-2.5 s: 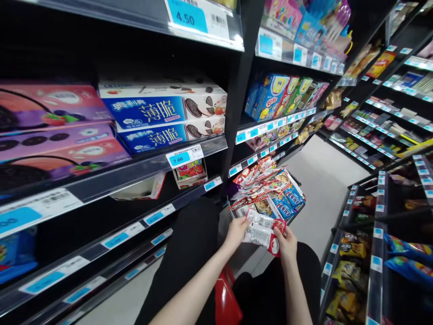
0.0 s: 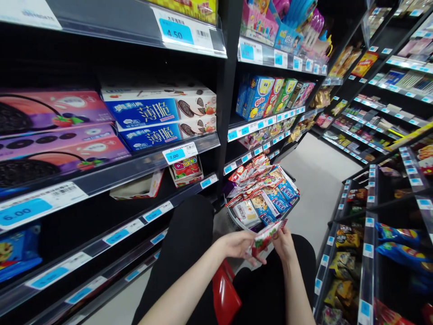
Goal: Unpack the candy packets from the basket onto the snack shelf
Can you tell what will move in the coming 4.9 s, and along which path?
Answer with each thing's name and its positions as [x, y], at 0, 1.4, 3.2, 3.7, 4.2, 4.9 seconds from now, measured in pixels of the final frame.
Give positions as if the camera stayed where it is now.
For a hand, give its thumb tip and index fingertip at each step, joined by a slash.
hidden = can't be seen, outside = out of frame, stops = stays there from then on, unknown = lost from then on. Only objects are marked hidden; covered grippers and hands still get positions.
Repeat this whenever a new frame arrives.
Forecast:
red and white candy packet: [268, 236] [254, 221] hidden hidden hidden hidden
red and white candy packet: [186, 168] [186, 168] hidden hidden [186, 173] [257, 213]
left hand: [260, 236]/[267, 242] [256, 222]/[253, 215] [220, 195]/[226, 191] unknown
right hand: [278, 228]/[274, 225] [261, 225]/[262, 218] [282, 181]/[285, 184] [256, 215]/[256, 220] [253, 215]/[253, 219] [280, 208]/[261, 209]

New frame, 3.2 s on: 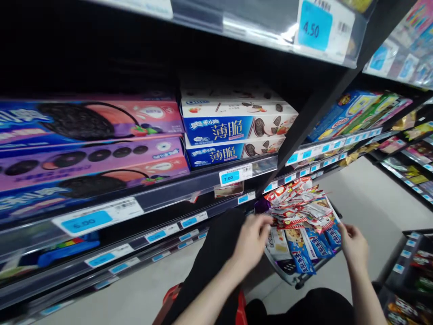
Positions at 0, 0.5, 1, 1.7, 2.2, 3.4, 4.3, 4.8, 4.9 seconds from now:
red and white candy packet: hidden hidden [232, 185] [311, 270] [289, 252] [299, 287] [298, 267] [299, 271] [299, 271]
right hand: [338, 223]/[339, 226] [294, 254]/[292, 258] [291, 253]/[288, 257] [343, 274]/[312, 262] [302, 261]/[302, 244] [328, 248]/[325, 245] unknown

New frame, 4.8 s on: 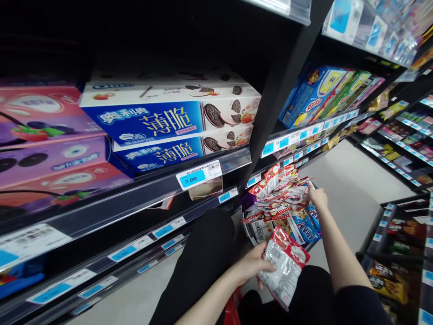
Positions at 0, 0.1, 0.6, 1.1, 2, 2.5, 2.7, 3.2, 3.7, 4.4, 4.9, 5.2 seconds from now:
red and white candy packet: [283, 267] [283, 267] [284, 269] [283, 268] [279, 250] [278, 256] [277, 258] [277, 258] [281, 259] [278, 261] [279, 262] [289, 271]
left hand: [275, 271]/[280, 250] [275, 271]/[279, 251] [275, 275]/[278, 254] [275, 274]/[278, 254] [275, 254]/[269, 224] [273, 255]/[273, 247] [272, 253]/[272, 251] [271, 248]/[269, 246] [273, 252]/[272, 247] [268, 244]/[261, 252] [270, 245]/[263, 252] [275, 254]/[271, 247]
right hand: [309, 183]/[316, 188] [295, 178]/[300, 173] [279, 179]/[277, 182] unknown

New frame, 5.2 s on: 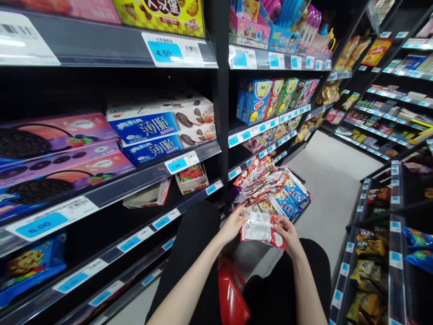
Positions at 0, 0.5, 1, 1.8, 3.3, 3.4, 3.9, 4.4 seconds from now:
red and white candy packet: [262, 228] [263, 213] [257, 221] [259, 220] [260, 224] [260, 224] [261, 226] [255, 221]
left hand: [250, 218]/[249, 216] [250, 222]/[254, 217] [243, 215]/[242, 225] [247, 214]/[244, 226] [248, 218]/[249, 213] [248, 218]/[248, 215] [247, 219]/[245, 220] [244, 213]/[243, 219]

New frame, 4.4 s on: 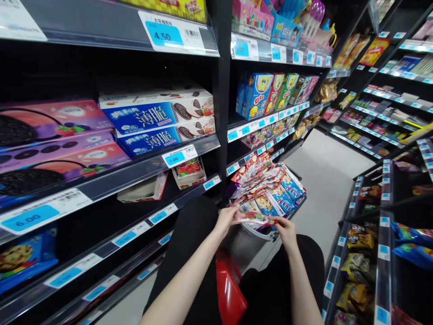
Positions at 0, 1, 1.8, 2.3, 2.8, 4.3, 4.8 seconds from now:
red and white candy packet: [253, 216] [254, 232] [272, 280] [248, 292] [266, 265] [266, 242] [276, 260]
left hand: [242, 208]/[240, 214] [245, 222]/[242, 222] [242, 262]/[242, 269] [139, 314]/[184, 276] [190, 248]/[216, 237] [237, 231]/[231, 229] [260, 260]/[246, 243]
right hand: [272, 221]/[271, 219] [265, 233]/[265, 227] [301, 286]/[285, 265] [298, 290]/[283, 288] [309, 271]/[313, 259] [302, 243]/[306, 225] [304, 234]/[293, 238]

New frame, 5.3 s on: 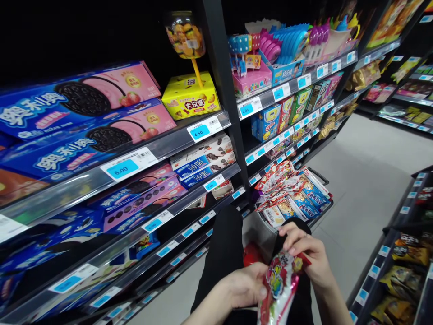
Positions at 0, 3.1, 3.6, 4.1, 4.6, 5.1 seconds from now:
red and white candy packet: hidden hidden [216, 283] [234, 276] [235, 273] [240, 283]
left hand: [272, 302]/[292, 291] [186, 300]/[192, 294] [204, 271]/[219, 251] [228, 283]/[228, 257] [223, 282]/[227, 265] [227, 277]/[229, 276]
right hand: [293, 252]/[289, 254] [217, 187]/[218, 188] [235, 269]/[222, 278] [254, 287]/[254, 263] [252, 276]/[251, 260] [259, 268]/[260, 281]

